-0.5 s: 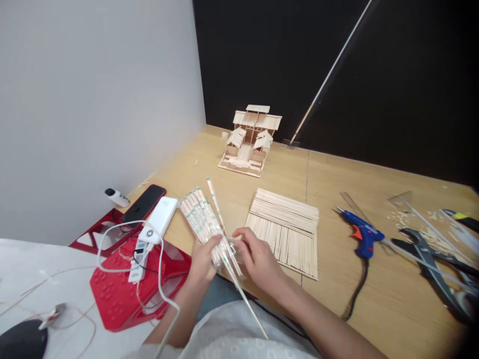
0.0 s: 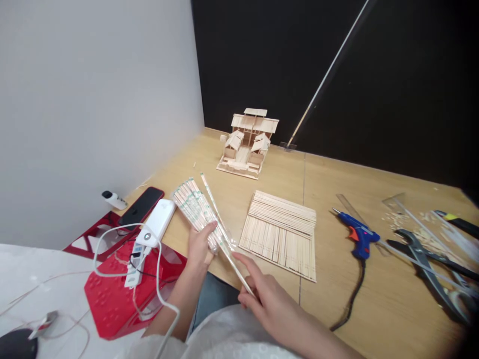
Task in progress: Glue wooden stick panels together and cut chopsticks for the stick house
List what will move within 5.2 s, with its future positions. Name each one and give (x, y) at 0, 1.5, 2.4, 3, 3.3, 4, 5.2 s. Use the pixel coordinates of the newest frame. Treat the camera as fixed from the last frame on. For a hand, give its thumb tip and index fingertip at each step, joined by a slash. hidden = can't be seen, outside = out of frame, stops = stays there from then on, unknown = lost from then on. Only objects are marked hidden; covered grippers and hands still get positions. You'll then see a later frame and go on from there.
plastic bag of chopsticks: (198, 212) (233, 267) (223, 257) (239, 264) (219, 240) (178, 160) hidden
bunch of wrapped chopsticks: hidden (271, 267) (257, 253) (263, 244) (321, 242) (427, 278) hidden
left hand: (218, 222)/(211, 215) (259, 306)/(250, 273) (247, 283)/(238, 267) (251, 280)/(243, 265) (231, 249)/(226, 252) (200, 168)/(182, 154) unknown
right hand: (244, 296)/(237, 258) (249, 269)/(246, 257) (236, 261)/(238, 246) (244, 250)/(248, 242) (293, 235)/(297, 234) (337, 260)/(347, 257) outside

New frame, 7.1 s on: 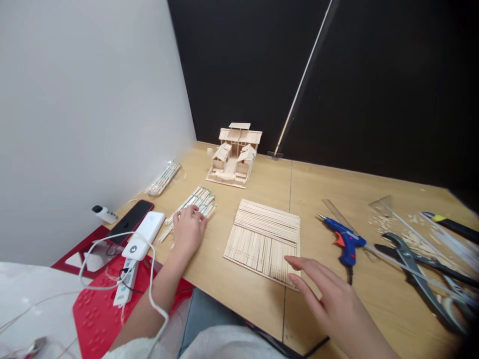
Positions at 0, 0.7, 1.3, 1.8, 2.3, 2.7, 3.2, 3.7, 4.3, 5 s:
bunch of wrapped chopsticks: (189, 211) (209, 217) stops
bunch of bare chopsticks: hidden hidden (290, 266) (287, 263) (273, 269) (248, 273) (164, 239) (163, 239) (192, 257) (249, 291)
bunch of empty chopstick wrappers: hidden hidden hidden hidden hidden hidden (332, 277) (317, 284) (317, 287) (305, 212)
left hand: (205, 217)/(202, 219) (195, 205)/(193, 210) (287, 284)/(285, 299) (271, 295)/(263, 318) (264, 269)/(270, 263) (227, 221)/(231, 252) (199, 210)/(190, 211) (196, 216)/(193, 216) (191, 209)/(186, 214) (269, 288)/(263, 307)
right hand: (295, 276)/(287, 262) (303, 288)/(293, 277) (300, 235)/(280, 251) (305, 249)/(281, 271) (280, 277)/(275, 307) (263, 306)/(265, 336) (331, 293)/(334, 328) (316, 302)/(317, 337) (315, 307)/(316, 341) (287, 227)/(274, 237)

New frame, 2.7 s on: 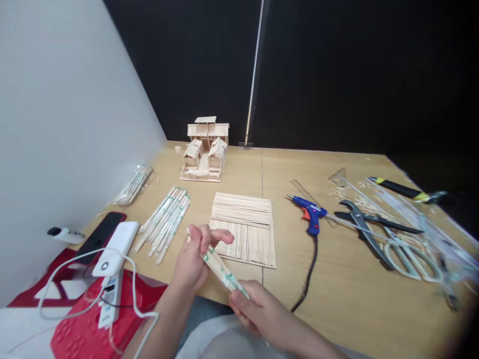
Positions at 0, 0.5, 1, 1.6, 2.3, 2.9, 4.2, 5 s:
bunch of bare chopsticks: (215, 264) (136, 249) (137, 250) (167, 261) (222, 280) (227, 282) (171, 233) (145, 241)
bunch of empty chopstick wrappers: hidden (294, 249) (281, 259) (282, 262) (261, 196) (250, 236) (236, 280) (282, 262)
left hand: (187, 219)/(198, 248) (171, 213)/(163, 215) (171, 218)/(169, 219) (163, 213)/(160, 219) (238, 273)/(238, 292) (243, 280)/(239, 311) (156, 192)/(161, 211) (175, 219)/(172, 217)
right hand: (231, 292)/(238, 318) (292, 264)/(298, 293) (280, 275)/(285, 305) (279, 280)/(284, 309) (245, 213)/(238, 225) (238, 246)/(233, 268) (237, 290)/(247, 315) (270, 273)/(268, 293)

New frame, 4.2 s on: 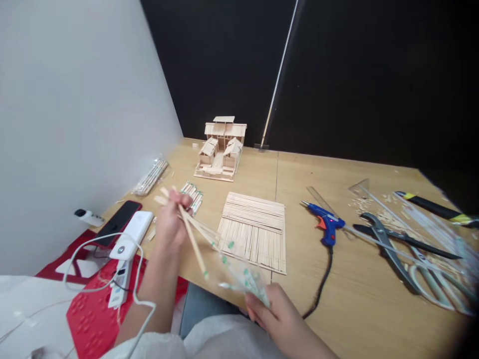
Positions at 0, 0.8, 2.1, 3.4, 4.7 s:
bunch of bare chopsticks: (187, 225) (158, 231) hidden (239, 282) (203, 251)
bunch of empty chopstick wrappers: (247, 279) (296, 268) (285, 271) (298, 216) (239, 277)
left hand: (177, 184)/(180, 203) (188, 213)/(184, 211) (185, 208)/(180, 213) (258, 277)/(256, 299) (194, 207)/(198, 224)
right hand: (249, 289)/(256, 316) (283, 278)/(278, 297) (274, 285)/(268, 305) (271, 222)/(263, 227) (234, 297)/(243, 326)

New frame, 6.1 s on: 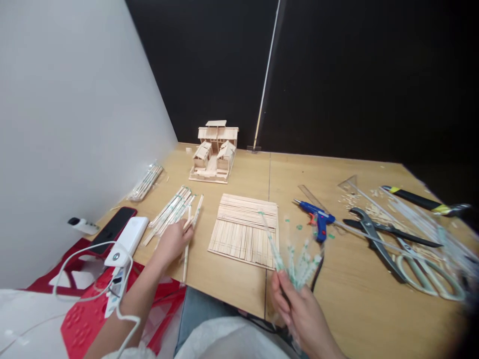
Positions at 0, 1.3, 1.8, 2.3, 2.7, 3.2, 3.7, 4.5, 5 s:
bunch of bare chopsticks: (182, 239) (235, 297) (231, 286) (209, 264) (197, 256) (140, 228) (140, 246) (144, 245) (180, 259)
bunch of empty chopstick wrappers: (298, 267) (297, 225) (263, 246) (230, 267) (229, 275) (315, 260) (305, 265) (298, 267) (294, 248)
left hand: (190, 230)/(188, 236) (256, 294)/(250, 321) (253, 277)/(247, 307) (218, 236)/(222, 242) (193, 218)/(199, 228) (118, 193)/(123, 216) (179, 217)/(172, 218) (180, 219)/(175, 219) (201, 232)/(201, 241)
right hand: (282, 270)/(274, 290) (271, 230)/(258, 236) (246, 250)/(237, 270) (226, 280)/(231, 308) (225, 293)/(238, 321) (303, 268)/(302, 296) (294, 272)/(292, 303) (284, 275)/(285, 307) (276, 257)/(269, 271)

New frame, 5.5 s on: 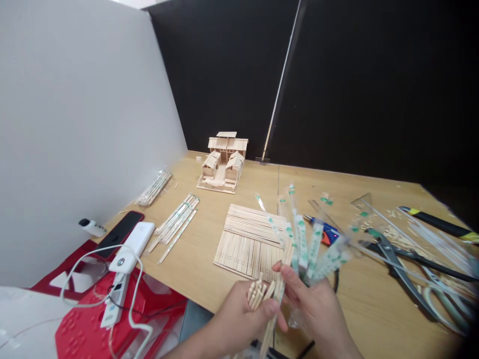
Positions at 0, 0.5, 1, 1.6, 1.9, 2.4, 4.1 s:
bunch of bare chopsticks: (255, 298) (255, 310) (256, 314) (244, 305) (238, 300) (239, 308) (189, 287)
bunch of empty chopstick wrappers: (311, 253) (333, 249) (338, 253) (307, 246) (284, 258) (286, 249) (375, 219)
left hand: (280, 304)/(285, 316) (279, 319)/(280, 332) (280, 323)/(287, 337) (267, 305)/(269, 328) (260, 296)/(257, 324) (261, 297)/(260, 321) (169, 233)/(171, 244)
right hand: (285, 262)/(278, 269) (298, 255)/(292, 262) (294, 257)/(294, 256) (273, 248)/(264, 258) (255, 263)/(244, 277) (261, 252)/(246, 262) (365, 241)/(368, 251)

